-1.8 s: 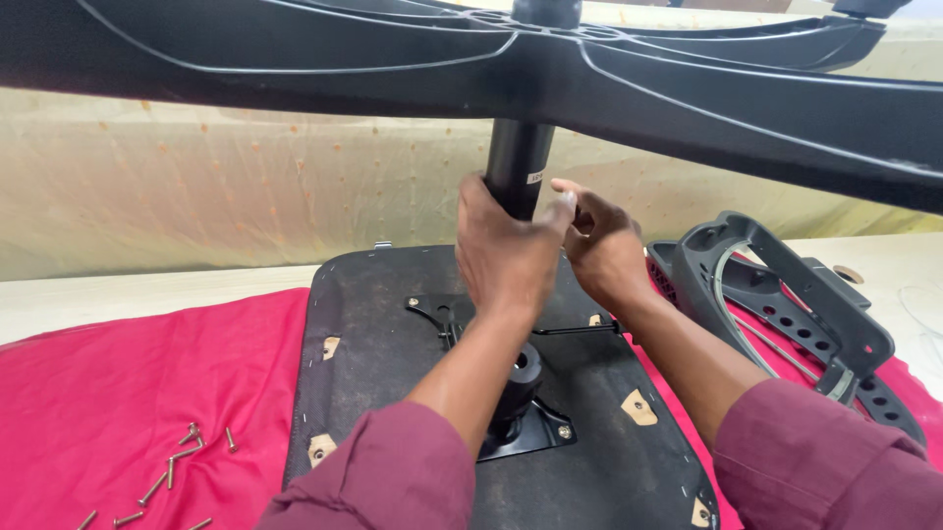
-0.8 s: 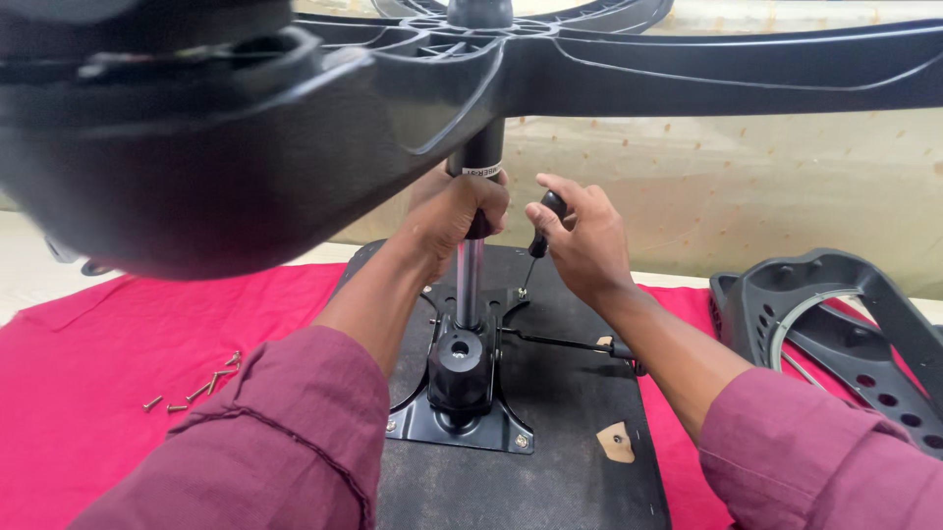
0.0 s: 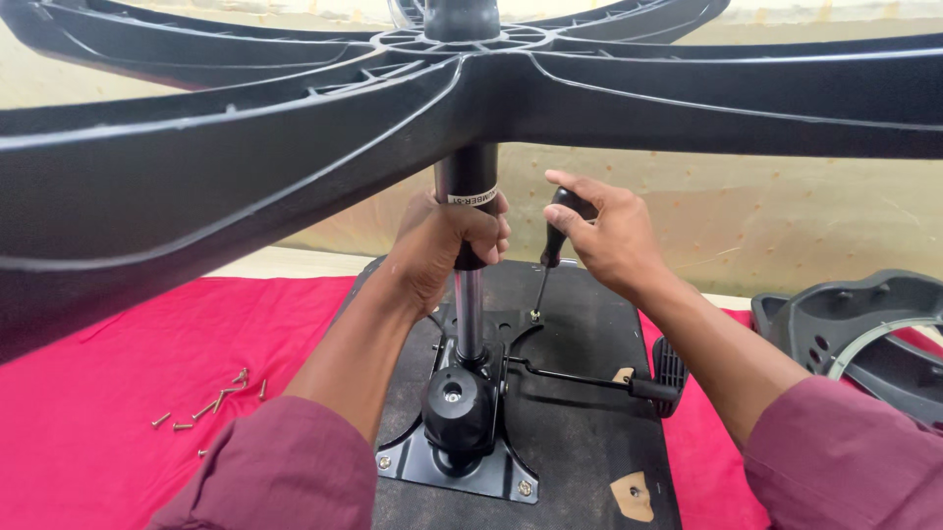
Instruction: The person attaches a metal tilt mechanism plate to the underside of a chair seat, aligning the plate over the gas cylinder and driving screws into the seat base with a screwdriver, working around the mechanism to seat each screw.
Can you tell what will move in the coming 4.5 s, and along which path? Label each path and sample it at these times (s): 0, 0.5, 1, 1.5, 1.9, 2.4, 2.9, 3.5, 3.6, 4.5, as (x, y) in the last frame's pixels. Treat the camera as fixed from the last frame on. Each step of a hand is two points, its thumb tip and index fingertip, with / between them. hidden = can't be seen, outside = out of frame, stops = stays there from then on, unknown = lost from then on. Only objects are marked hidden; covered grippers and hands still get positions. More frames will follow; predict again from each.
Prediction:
silver screw: (536, 317) (533, 307) (533, 306) (523, 308) stops
left hand: (492, 237)/(503, 211) (508, 321)/(502, 324) (502, 367)/(486, 334) (481, 363)/(455, 325) (467, 366)/(439, 330) (460, 362)/(427, 350) (464, 363)/(431, 364) stops
right hand: (552, 214)/(552, 178) (562, 209)/(566, 163) (571, 196)/(567, 160) (541, 198)/(540, 164) (533, 210)/(543, 185) (530, 226)/(541, 192) (534, 217)/(547, 192) (550, 205)/(548, 175) (559, 203)/(552, 165) (541, 207)/(542, 176)

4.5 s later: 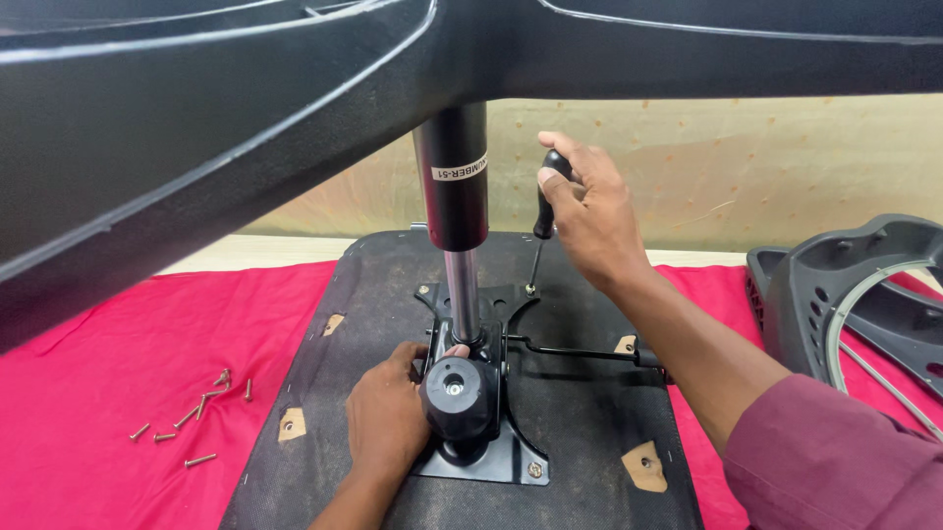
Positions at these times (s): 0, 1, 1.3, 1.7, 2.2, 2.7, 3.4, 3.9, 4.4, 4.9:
black-handled screwdriver: (544, 219) (561, 221) (561, 220) (552, 222) (552, 221) (553, 222) (555, 225) (549, 225) (540, 226) (560, 236)
right hand: (542, 174)/(541, 138) (583, 182)/(572, 143) (567, 182)/(563, 152) (558, 182)/(555, 142) (567, 178)/(568, 135) (564, 176)/(561, 131) (551, 191)/(567, 156) (546, 182)/(552, 160) (531, 189)/(536, 162) (547, 180)/(540, 161)

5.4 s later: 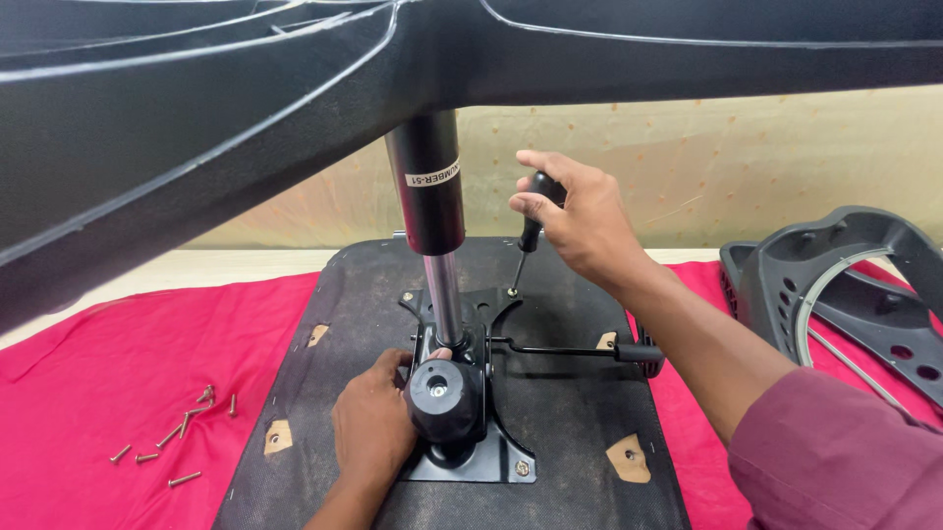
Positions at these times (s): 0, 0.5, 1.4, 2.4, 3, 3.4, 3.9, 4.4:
right hand: (518, 202)/(523, 160) (508, 198)/(504, 159) (521, 191)/(515, 140) (520, 188)/(515, 144) (524, 191)/(527, 137) (514, 181)/(512, 139) (510, 187)/(511, 151) (517, 192)/(531, 154)

